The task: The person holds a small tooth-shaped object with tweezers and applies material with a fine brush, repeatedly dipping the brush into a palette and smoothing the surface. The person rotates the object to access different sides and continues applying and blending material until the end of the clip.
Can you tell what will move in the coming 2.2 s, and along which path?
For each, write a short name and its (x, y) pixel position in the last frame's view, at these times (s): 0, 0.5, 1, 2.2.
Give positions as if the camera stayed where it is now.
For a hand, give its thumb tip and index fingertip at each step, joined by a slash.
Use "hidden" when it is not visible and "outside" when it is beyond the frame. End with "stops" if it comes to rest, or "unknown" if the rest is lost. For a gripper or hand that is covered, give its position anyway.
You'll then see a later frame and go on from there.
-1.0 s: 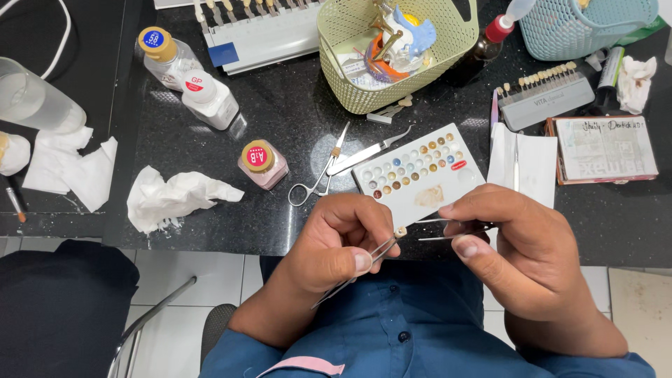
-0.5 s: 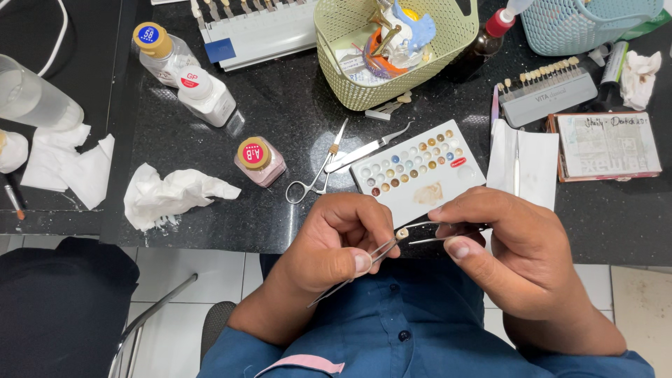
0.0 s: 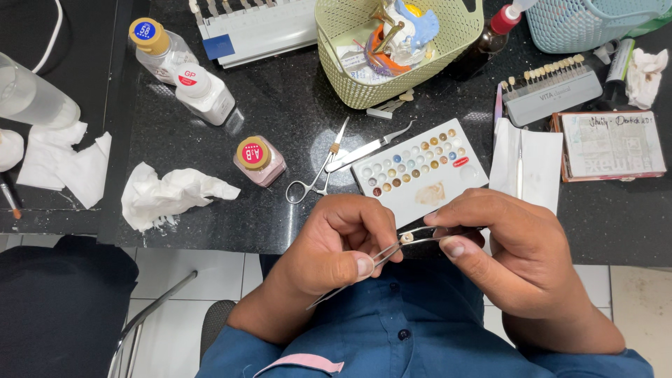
small tooth-shaped dental crown: (406, 238) (410, 239) (421, 214) (467, 206)
slim straight metal tweezers: (357, 275) (360, 275) (396, 237) (403, 232)
curved-tip metal tweezers: (444, 233) (446, 234) (458, 216) (501, 211)
left hand: (364, 264)/(383, 251) (366, 266)/(391, 252) (391, 245)/(411, 228) (395, 244)/(403, 226)
right hand: (449, 245)/(439, 223) (450, 244)/(444, 223) (458, 225)/(452, 204) (504, 223)/(496, 203)

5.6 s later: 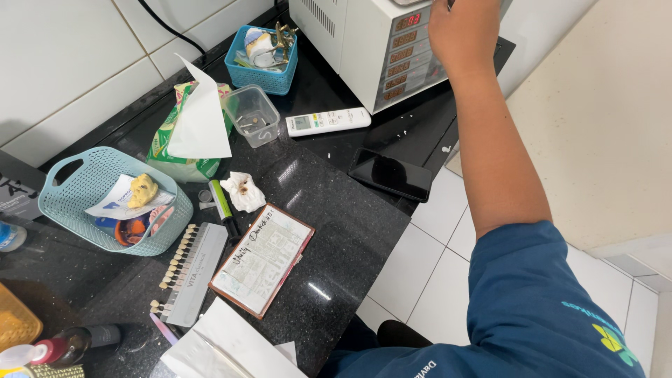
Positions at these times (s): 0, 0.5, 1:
right hand: outside/(441, 3) outside (410, 176)/(407, 160)

